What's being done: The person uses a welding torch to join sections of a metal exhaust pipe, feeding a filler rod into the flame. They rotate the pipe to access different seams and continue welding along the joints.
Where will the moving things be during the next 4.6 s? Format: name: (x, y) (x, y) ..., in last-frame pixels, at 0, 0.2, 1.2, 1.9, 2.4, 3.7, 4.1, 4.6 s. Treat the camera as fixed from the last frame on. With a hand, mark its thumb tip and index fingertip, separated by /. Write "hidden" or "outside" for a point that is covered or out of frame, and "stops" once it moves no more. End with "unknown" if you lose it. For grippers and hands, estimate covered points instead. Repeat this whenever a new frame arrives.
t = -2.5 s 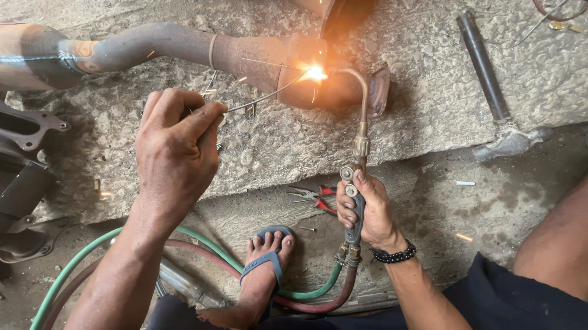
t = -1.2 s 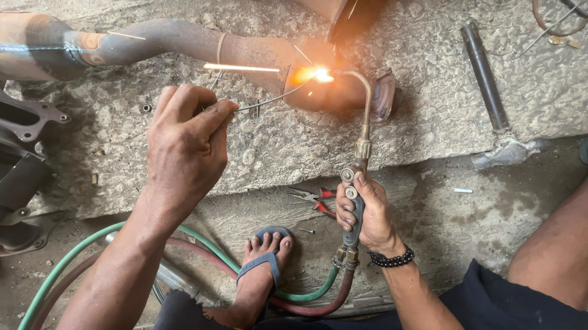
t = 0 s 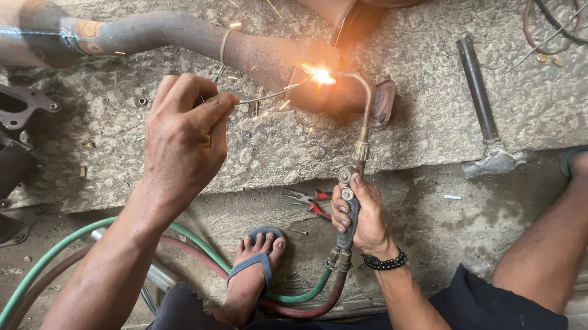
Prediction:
thin filler rod: (268, 96) (269, 96) (270, 95) (268, 96) (264, 92) (255, 82) stops
left hand: (232, 98)/(235, 100) (230, 97)/(235, 101) (230, 98)/(232, 102) (228, 97)/(234, 100) (227, 95)/(229, 93) (216, 93)/(222, 88) stops

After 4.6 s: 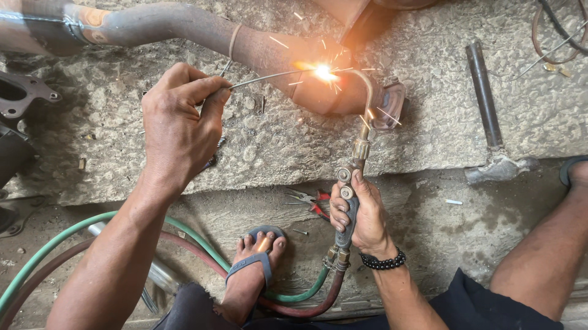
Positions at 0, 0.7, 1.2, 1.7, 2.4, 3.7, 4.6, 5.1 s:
gas welding torch: (356, 172) (354, 171) (353, 170) (352, 171) (352, 170) (347, 170) stops
thin filler rod: (265, 78) (264, 77) (261, 76) (260, 76) (259, 76) (257, 76) (254, 75) (251, 74)
right hand: (356, 173)/(345, 195) (354, 171)/(343, 193) (353, 171)/(341, 193) (353, 171)/(341, 193) (352, 170)/(342, 193) (346, 170)/(338, 194) (344, 171)/(334, 196) (342, 169)/(333, 194)

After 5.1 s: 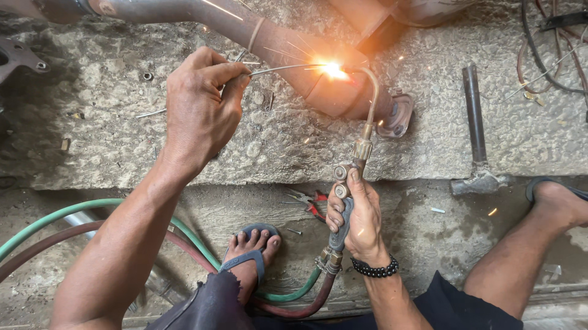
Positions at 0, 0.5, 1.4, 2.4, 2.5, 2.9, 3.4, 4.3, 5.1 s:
gas welding torch: (355, 171) (353, 171) (351, 169) (349, 169) (349, 168) (350, 168) (348, 168) (349, 167) (388, 189)
thin filler rod: (280, 68) (279, 68) (280, 67) (279, 69) (279, 69) (278, 69) (279, 69) (281, 68) (268, 124)
left hand: (246, 74)/(253, 69) (243, 74)/(250, 70) (243, 74)/(247, 71) (242, 75)/(249, 73) (242, 75)/(249, 73) (242, 74)/(247, 72) (243, 74)/(250, 73) (246, 74)/(251, 71) (241, 149)/(246, 149)
right hand: (353, 171)/(341, 195) (353, 171)/(340, 195) (350, 169)/(338, 193) (349, 168)/(337, 193) (349, 169)/(337, 193) (349, 168)/(338, 192) (348, 167)/(336, 191) (348, 168)/(337, 190) (390, 202)/(370, 215)

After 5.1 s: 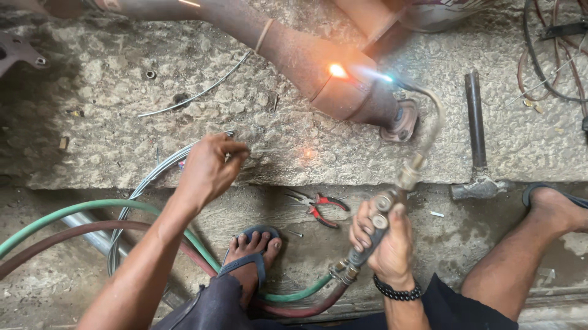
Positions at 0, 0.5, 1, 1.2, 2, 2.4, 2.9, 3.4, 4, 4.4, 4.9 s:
gas welding torch: (395, 196) (441, 238) (434, 226) (433, 226) (435, 226) (440, 230) (435, 230) (397, 202) (377, 173) (391, 179) (381, 172)
thin filler rod: (271, 126) (263, 153) stops
long rusty exhaust pipe: (242, 22) (242, 22) (242, 13) (243, 12) (253, 51) (243, 49) (237, 65) (235, 71) (233, 71) stops
left hand: (245, 152)/(249, 152) (190, 81)/(192, 34) outside (162, 8)/outside (167, 59)/(176, 50) (185, 50)/(195, 17) (172, 46)/(192, 49) (165, 59)/(189, 30) (181, 63)/(199, 33) (181, 62)/(191, 44) (172, 62)/(190, 45)
right hand: (397, 210)/(376, 222) (447, 249)/(423, 251) (441, 234)/(416, 237) (440, 235)/(416, 238) (438, 236)/(413, 238) (449, 239)/(417, 231) (438, 242)/(412, 239) (390, 212)/(377, 209) (373, 172)/(366, 179) (385, 187)/(372, 173) (374, 169)/(359, 183)

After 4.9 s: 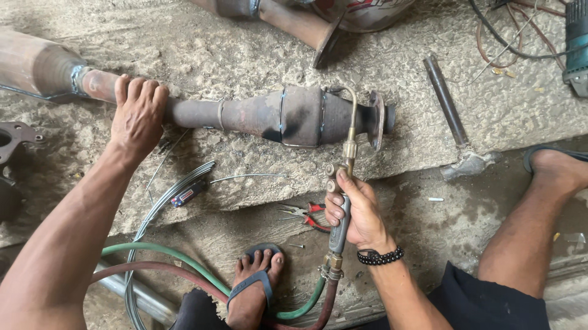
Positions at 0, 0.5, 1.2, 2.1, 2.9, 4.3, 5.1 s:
gas welding torch: (346, 172) (339, 178) (299, 200) (392, 215) (420, 218) (432, 235) (428, 225)
long rusty exhaust pipe: (198, 114) (197, 117) (199, 61) (200, 105) (193, 102) (200, 94) (194, 112)
left hand: (151, 115)/(162, 97) (154, 115)/(162, 99) (125, 67)/(156, 48) (154, 102)/(166, 79) (152, 104)/(165, 78) (144, 93)/(155, 60) (151, 110)/(133, 75)
right hand: (340, 171)/(329, 187) (334, 176)/(325, 192) (289, 211)/(288, 206) (395, 221)/(377, 217) (425, 224)/(405, 213) (453, 249)/(407, 227) (454, 236)/(407, 222)

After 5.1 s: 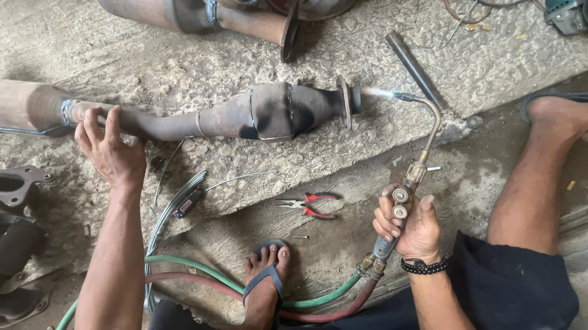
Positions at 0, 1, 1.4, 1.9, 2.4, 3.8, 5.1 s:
gas welding torch: (407, 193) (404, 183) (399, 179) (399, 179) (399, 179) (399, 179) (338, 236)
long rusty exhaust pipe: (176, 127) (176, 128) (174, 120) (174, 110) (176, 109) (171, 107) (170, 109)
metal-handled hammer: (426, 88) (426, 88) (426, 88) (444, 97) (319, 197) (264, 126) (264, 126)
left hand: (137, 134)/(112, 104) (148, 139)/(154, 112) (145, 133)/(152, 111) (140, 122)/(151, 108) (138, 121)/(150, 109) (125, 124)/(129, 77) (199, 202)/(193, 198)
right hand: (430, 199)/(386, 194) (409, 178)/(393, 183) (439, 155)/(452, 156) (455, 141)/(461, 135) (378, 219)/(369, 207) (400, 166)/(423, 162) (340, 251)/(326, 238)

